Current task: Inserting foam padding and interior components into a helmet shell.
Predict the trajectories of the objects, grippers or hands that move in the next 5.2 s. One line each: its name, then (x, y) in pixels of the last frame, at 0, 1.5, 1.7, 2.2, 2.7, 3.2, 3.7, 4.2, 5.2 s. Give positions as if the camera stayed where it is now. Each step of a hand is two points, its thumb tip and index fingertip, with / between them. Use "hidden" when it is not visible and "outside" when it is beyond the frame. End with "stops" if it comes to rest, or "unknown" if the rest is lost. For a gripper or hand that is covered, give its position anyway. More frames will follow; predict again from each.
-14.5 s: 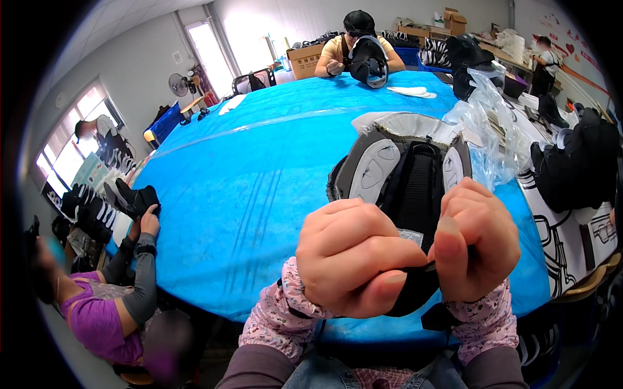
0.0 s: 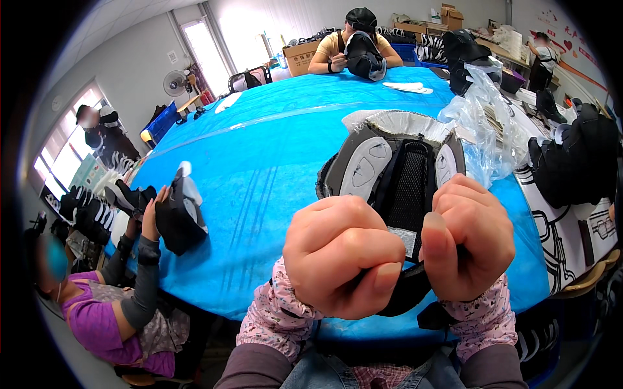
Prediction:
black shoe upper with grey lining: (397, 190) (390, 174) (405, 180) hidden hidden (602, 121) (593, 119) (608, 132) (609, 129)
black shoe upper with grey lining: (181, 214) (181, 214) (181, 214) (181, 214) (181, 214) (181, 214) (181, 214) (181, 214) (302, 221)
left hand: (401, 259)/(396, 249) (362, 292)/(352, 259) (382, 347)/(365, 287) (345, 230)/(357, 182) (374, 230)/(385, 194) (400, 218)/(408, 196) (420, 270)/(450, 253) (224, 238)/(192, 222) (290, 248)/(256, 216)
right hand: (403, 223)/(446, 246) (450, 230)/(413, 198) (466, 248)/(391, 238) unknown

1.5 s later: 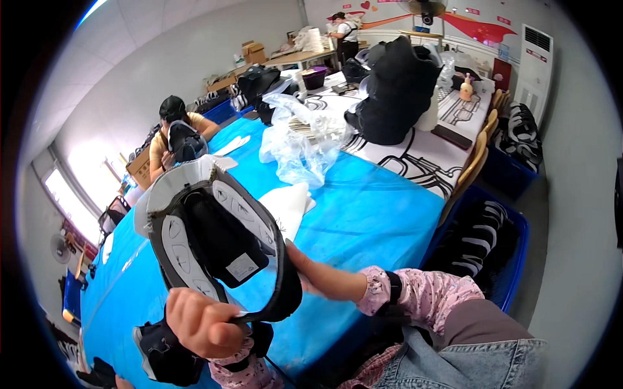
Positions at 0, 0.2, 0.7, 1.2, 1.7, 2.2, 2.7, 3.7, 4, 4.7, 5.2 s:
black shoe upper with grey lining: (220, 238) (232, 235) (419, 21) (420, 41) (397, 45) (387, 51) (397, 50) stops
black shoe upper with grey lining: (170, 352) (170, 352) (170, 352) (170, 352) (170, 352) (170, 352) (170, 352) (204, 306) (205, 298) (199, 260) (209, 232)
left hand: (220, 322)/(228, 310) (268, 349)/(251, 322) (185, 294)/(181, 263) (204, 284)/(200, 259) (224, 265)/(220, 248) (285, 284)/(284, 259) (171, 360)/(142, 361) (224, 337)/(183, 331) (218, 328)/(186, 323) (178, 285)/(171, 282) (225, 288)/(225, 276)
right hand: (286, 242)/(257, 239) (313, 243)/(261, 277) (440, 51)/(435, 39) (430, 29)/(448, 22) (403, 43)/(414, 31) (389, 52)/(395, 37) (395, 40)/(396, 23) outside (436, 207)/(401, 274) (295, 210)/(301, 184) (256, 242)/(246, 223)

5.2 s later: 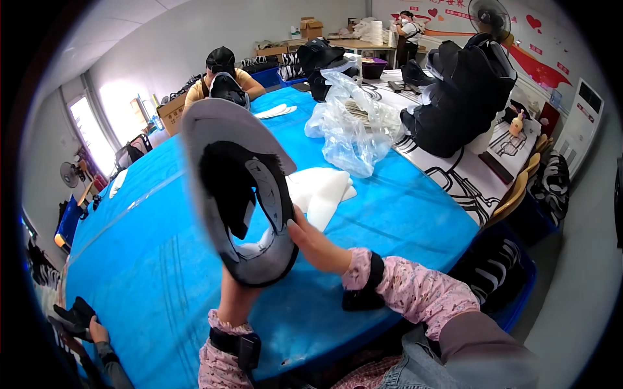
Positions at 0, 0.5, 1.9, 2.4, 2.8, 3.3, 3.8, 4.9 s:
black shoe upper with grey lining: (243, 194) (225, 220) (189, 251) (208, 248) (207, 250) (206, 213) (201, 224) (228, 232)
left hand: (240, 258)/(243, 244) (205, 254)/(199, 239) (152, 215)/(145, 193) (214, 235)/(196, 218) (181, 236)/(179, 218) (150, 219)/(155, 194) (159, 227)/(161, 196) (203, 191)/(190, 156)
right hand: (291, 218)/(283, 194) (361, 138)/(321, 123) (298, 188)/(260, 191) (301, 205)/(302, 188) (306, 225)/(312, 191) (312, 225)/(312, 190) (311, 225)/(311, 193) (222, 205)/(175, 165)

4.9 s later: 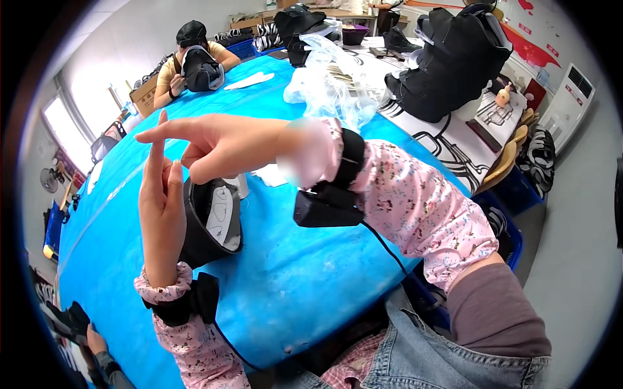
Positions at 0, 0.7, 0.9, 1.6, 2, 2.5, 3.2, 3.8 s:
left hand: (176, 166)/(161, 130) (310, 274)/(320, 203) (309, 265)/(308, 193) (323, 311)/(330, 246) (312, 299)/(319, 236) (228, 214)/(220, 186) (246, 211)/(247, 189) (251, 215)/(252, 194)
right hand: (197, 178)/(143, 140) (485, 74)/outside (471, 59)/(452, 19) (355, 247)/(343, 218) (351, 241)/(340, 216) (320, 175)/(334, 136) (314, 170)/(327, 140) (313, 172)/(325, 137)

